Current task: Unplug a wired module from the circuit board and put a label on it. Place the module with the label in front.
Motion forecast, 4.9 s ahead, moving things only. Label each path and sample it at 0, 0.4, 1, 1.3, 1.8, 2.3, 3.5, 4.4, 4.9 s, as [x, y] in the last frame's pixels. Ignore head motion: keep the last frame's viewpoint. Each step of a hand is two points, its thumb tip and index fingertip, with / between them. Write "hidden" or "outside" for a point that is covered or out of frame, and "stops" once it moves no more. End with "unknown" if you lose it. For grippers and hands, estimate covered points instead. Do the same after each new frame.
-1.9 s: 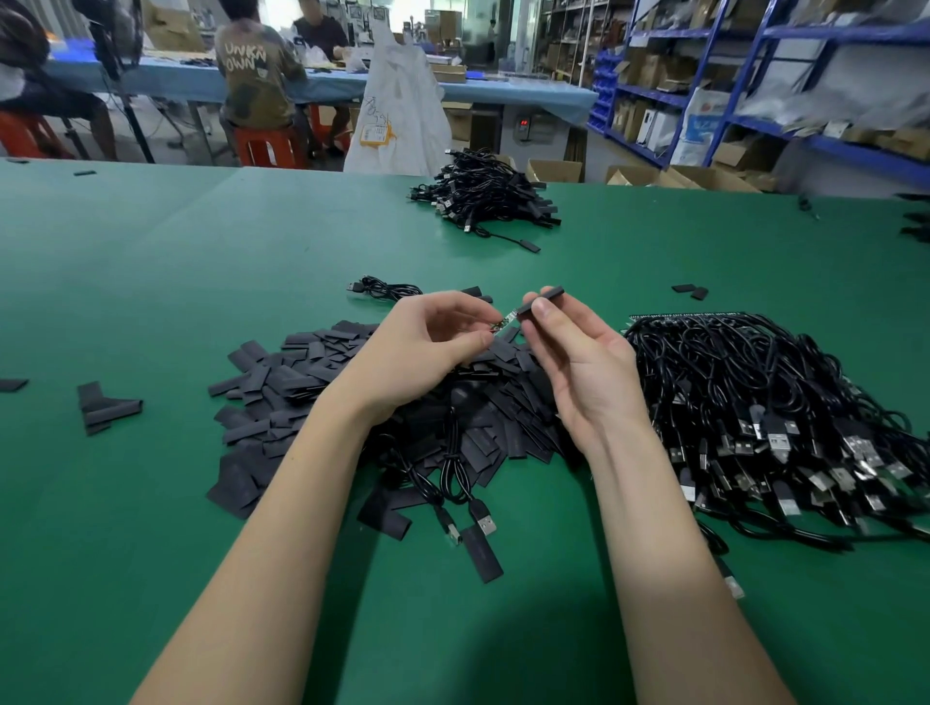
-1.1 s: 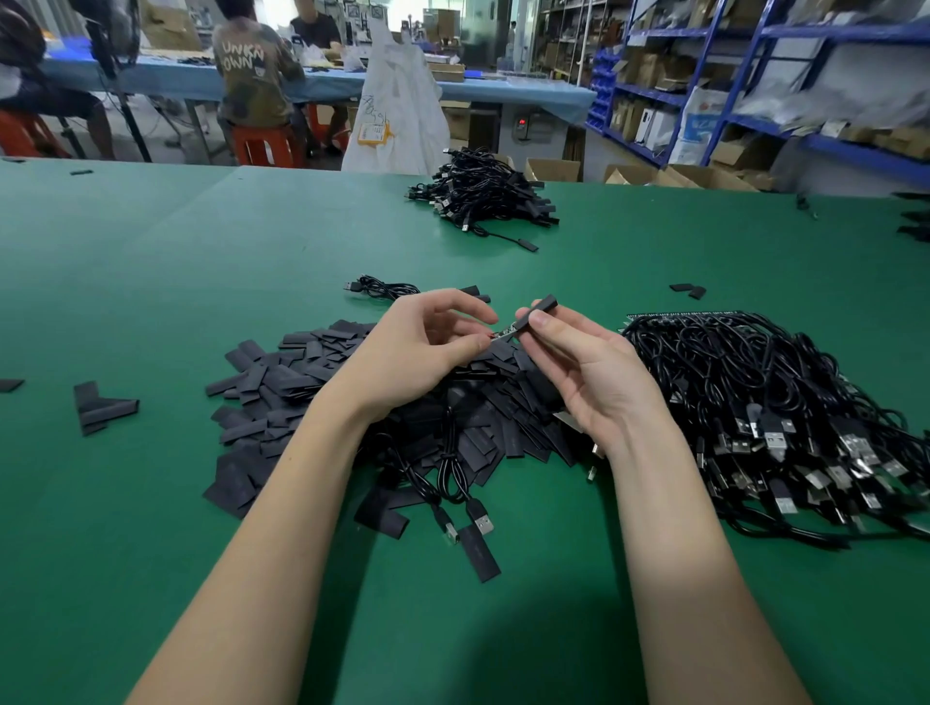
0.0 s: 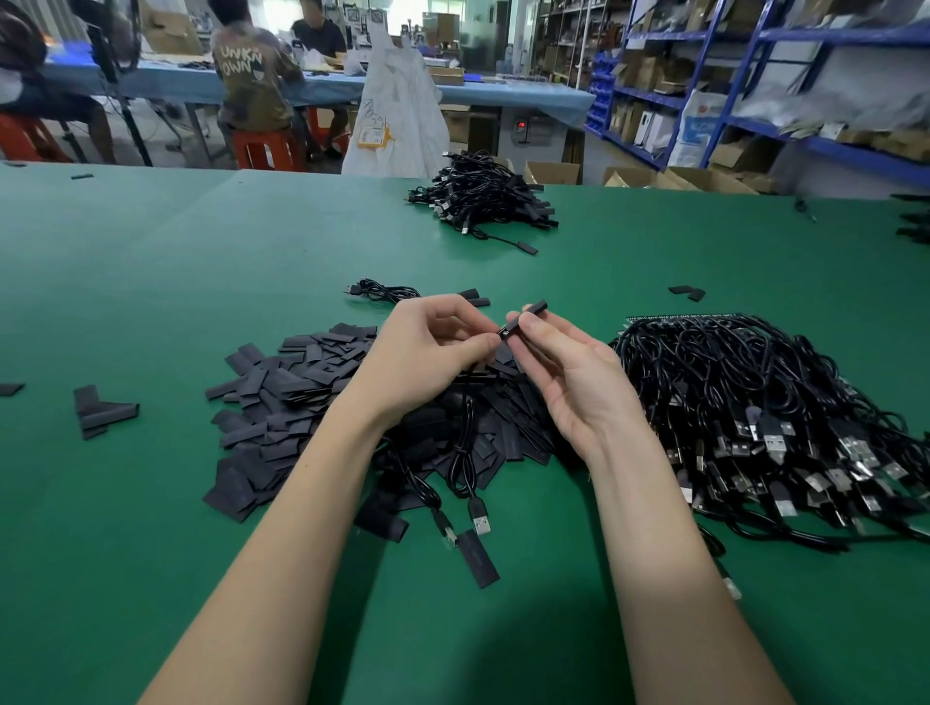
black USB cable with small circuit module: [465, 429] [462, 430] [469, 420] [470, 423] [479, 405] [461, 235] [412, 298] stops
black USB cable with small circuit module: hidden hidden hidden hidden hidden [351, 450] [369, 441] [411, 447] [419, 420]
black USB cable with small circuit module: [408, 475] [408, 475] [408, 475] [408, 475] [408, 475] [408, 475] [407, 476] [459, 479] [468, 433]
flat black label sleeve: [525, 318] [520, 318] [525, 309] [522, 310] [542, 304] [510, 243] [485, 305] stops
left hand: [496, 342]/[496, 340] [493, 347]/[496, 343] [507, 333]/[505, 326] [506, 332]/[499, 324] [505, 336]/[505, 333] [472, 235]/[482, 237] [403, 357]/[400, 350] [485, 338]/[495, 337] [407, 334]/[398, 345]
right hand: [519, 322]/[518, 315] [521, 323]/[516, 311] [524, 315]/[529, 294] [521, 313]/[532, 286] [552, 299]/[563, 285] [577, 301]/[555, 303] [522, 325]/[507, 330] [492, 337]/[482, 328] [506, 337]/[508, 333]

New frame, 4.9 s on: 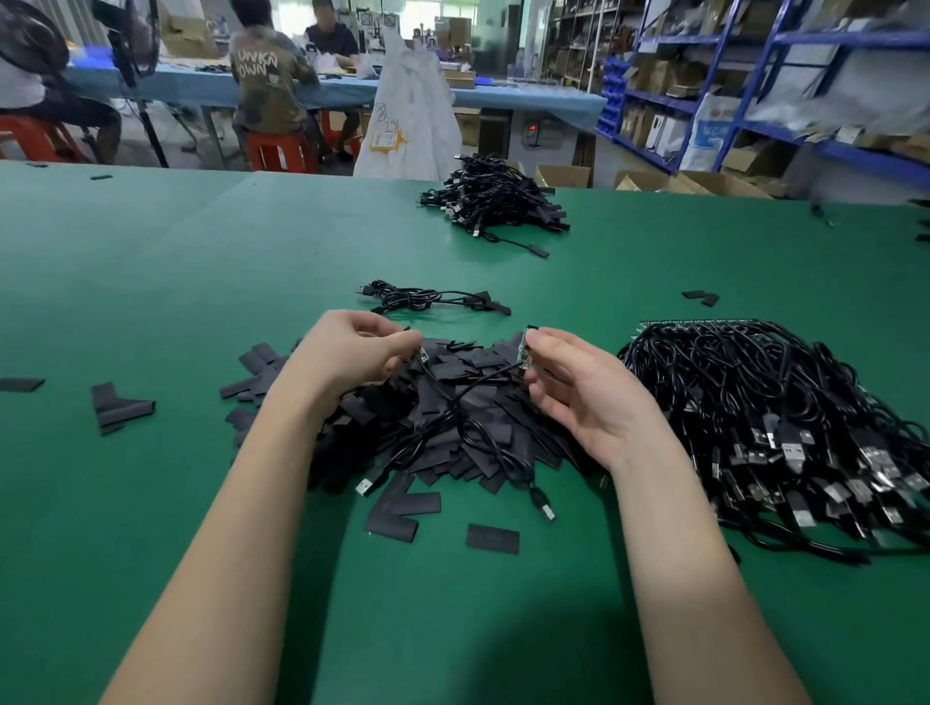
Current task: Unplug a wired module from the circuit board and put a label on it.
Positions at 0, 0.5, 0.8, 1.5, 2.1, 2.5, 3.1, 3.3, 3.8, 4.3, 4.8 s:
black USB cable with small circuit module: [433, 422] [416, 429] [395, 428] [392, 437] [426, 437] [419, 437] [419, 436] [420, 436] [421, 441] [427, 430] [431, 430]
black USB cable with small circuit module: [482, 436] [494, 456] stops
flat black label sleeve: hidden hidden hidden [515, 417] [521, 341] [523, 338] [553, 319] [552, 319] [548, 323] [536, 329] [538, 326]
left hand: [421, 336]/[411, 347] [484, 347]/[485, 364] [477, 359]/[468, 367] [476, 382]/[465, 381] [507, 352]/[501, 335] [498, 355]/[501, 336] [499, 362]/[509, 345] [503, 364]/[512, 345] [503, 368]/[513, 348] [503, 360]/[494, 344] [506, 361]/[495, 361]
right hand: [521, 340]/[522, 337] [502, 331]/[504, 329] [528, 394]/[527, 400] [506, 433]/[518, 413] [503, 351]/[520, 354] [505, 350]/[517, 334] [547, 322]/[552, 310] [549, 321]/[552, 311] [552, 328]/[543, 314] [539, 332]/[532, 316] [542, 325]/[538, 316]

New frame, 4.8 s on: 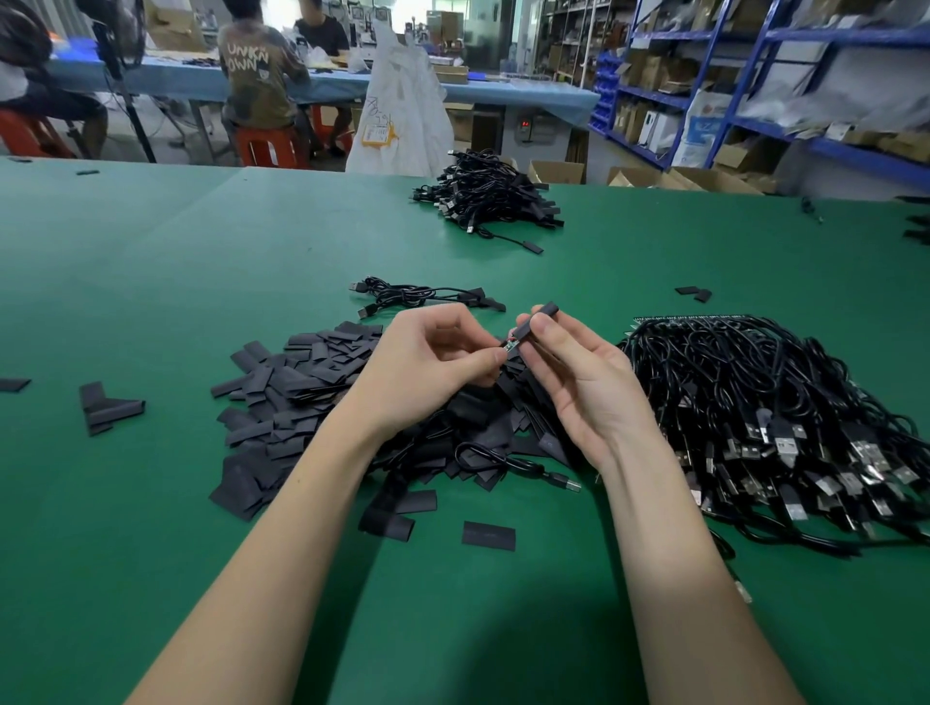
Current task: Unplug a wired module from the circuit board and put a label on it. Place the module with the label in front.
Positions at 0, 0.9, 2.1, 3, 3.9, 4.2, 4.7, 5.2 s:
black USB cable with small circuit module: [426, 429] [430, 434] [426, 438] [425, 257] [413, 287] stops
black USB cable with small circuit module: [487, 458] [487, 458] [487, 458] [487, 458] [487, 458] [487, 458] [486, 431] [470, 405]
flat black label sleeve: [533, 323] [526, 329] [528, 325] [503, 258] [499, 304] stops
left hand: [501, 359]/[490, 359] [501, 360]/[494, 352] [508, 355]/[501, 356] [459, 243]/[459, 246] [461, 340]/[447, 326] [446, 339]/[442, 343] [431, 317]/[423, 337] [470, 324]/[479, 339]
right hand: [537, 322]/[533, 312] [527, 327]/[526, 320] [523, 326]/[536, 307] [547, 330]/[534, 333] [534, 334]/[521, 337] [512, 348]/[506, 351] [468, 414]/[471, 413] [477, 382]/[482, 376]

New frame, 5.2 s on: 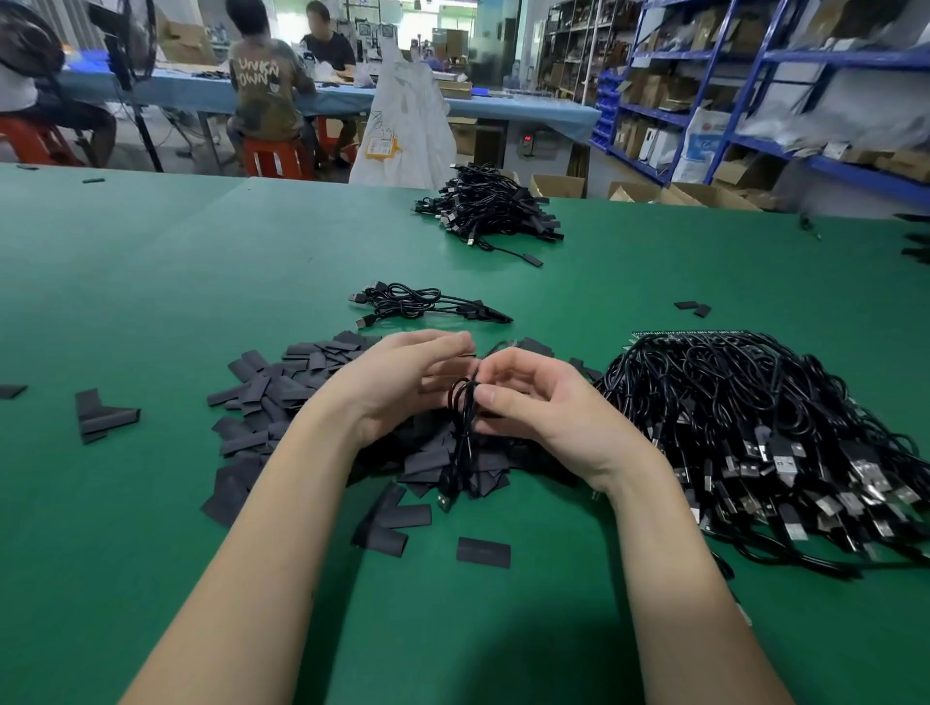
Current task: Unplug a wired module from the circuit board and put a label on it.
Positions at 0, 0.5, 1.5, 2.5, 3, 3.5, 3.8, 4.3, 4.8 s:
black USB cable with small circuit module: [465, 419] [372, 431] [391, 438] [378, 444] [378, 446] [377, 448] [377, 448] [381, 449] [385, 449]
flat black label sleeve: hidden [474, 425] [502, 369] [551, 333] stops
left hand: [468, 336]/[477, 352] [428, 350]/[439, 353] [478, 354]/[479, 357] [507, 373]/[504, 369] [502, 372]/[501, 369] [499, 367]/[498, 367] stops
right hand: [474, 395]/[478, 389] [463, 442]/[470, 430] [489, 378]/[494, 372] [546, 324]/[547, 335] stops

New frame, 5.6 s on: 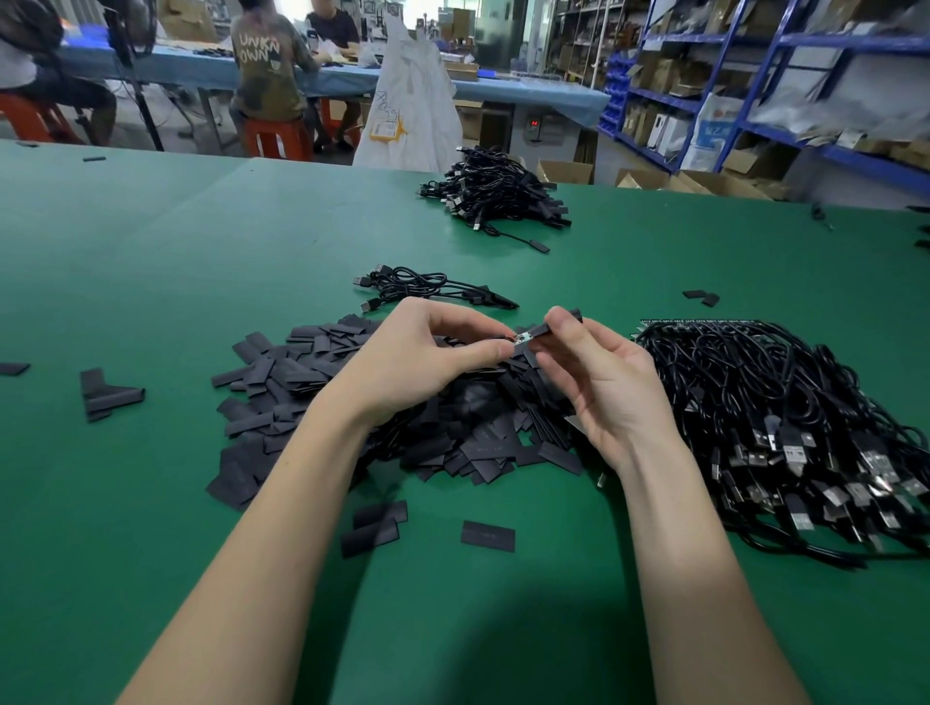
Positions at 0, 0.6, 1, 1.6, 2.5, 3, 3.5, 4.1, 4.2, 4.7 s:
black USB cable with small circuit module: [395, 432] [412, 429] [418, 427] [421, 426] [423, 430] [423, 429] [423, 429] [425, 427] [425, 426] [401, 415]
flat black label sleeve: [557, 323] [554, 320] [556, 321] [560, 315] [554, 312] [546, 315] [537, 313] [536, 312] [536, 312] [545, 303]
left hand: [513, 347]/[516, 341] [513, 338]/[507, 334] [509, 341]/[515, 335] [511, 336]/[515, 329] [516, 333]/[512, 322] [519, 338]/[515, 334] [510, 336]/[510, 329] [513, 334]/[510, 329] [511, 334]/[508, 329] [485, 328]/[484, 332]
right hand: [553, 316]/[548, 319] [546, 308]/[546, 317] [548, 307]/[545, 319] [555, 320]/[547, 310] [551, 315]/[544, 305] [542, 320]/[533, 311] [533, 311]/[543, 287] [534, 311]/[542, 286] [529, 312]/[540, 286] [553, 302]/[568, 291]

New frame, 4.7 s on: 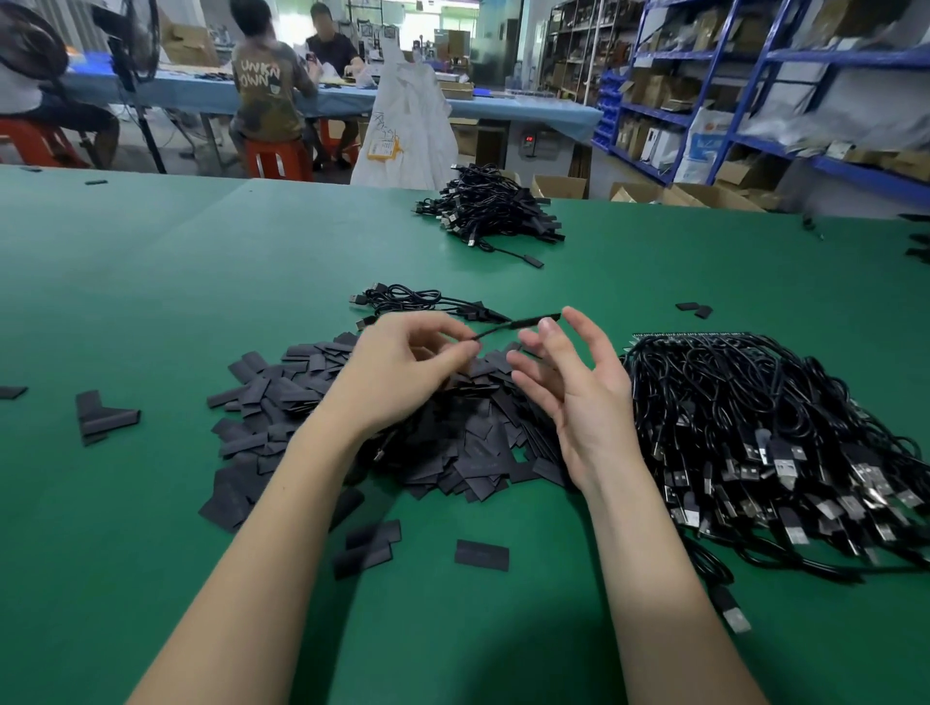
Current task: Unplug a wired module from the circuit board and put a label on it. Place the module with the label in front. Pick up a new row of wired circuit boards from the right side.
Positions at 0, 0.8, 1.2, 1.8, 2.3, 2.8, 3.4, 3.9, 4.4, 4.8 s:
black USB cable with small circuit module: [395, 433] [420, 308] [421, 283] stops
flat black label sleeve: [535, 321] [506, 323] [493, 296] stops
green circuit board strip with a row of black cables: [696, 384] [696, 384] [696, 384] [696, 384] [669, 361] [701, 287] [475, 261] [380, 377] [399, 412] [400, 411]
left hand: [477, 346]/[476, 350] [440, 323]/[435, 317] [451, 324]/[439, 319] [653, 329]/[629, 348] [678, 299]/[665, 301] [665, 221]/[666, 230] [432, 138]/[422, 148] [332, 298]/[336, 304] [369, 341]/[355, 342] [428, 297]/[411, 343]
right hand: [543, 320]/[558, 307] [551, 335]/[530, 338] [538, 346]/[520, 348] [566, 351]/[553, 362] [728, 318]/[718, 325] [804, 298]/[805, 285] [646, 215]/[609, 227] [462, 328]/[453, 327] [458, 350]/[453, 357] [440, 345]/[448, 339]

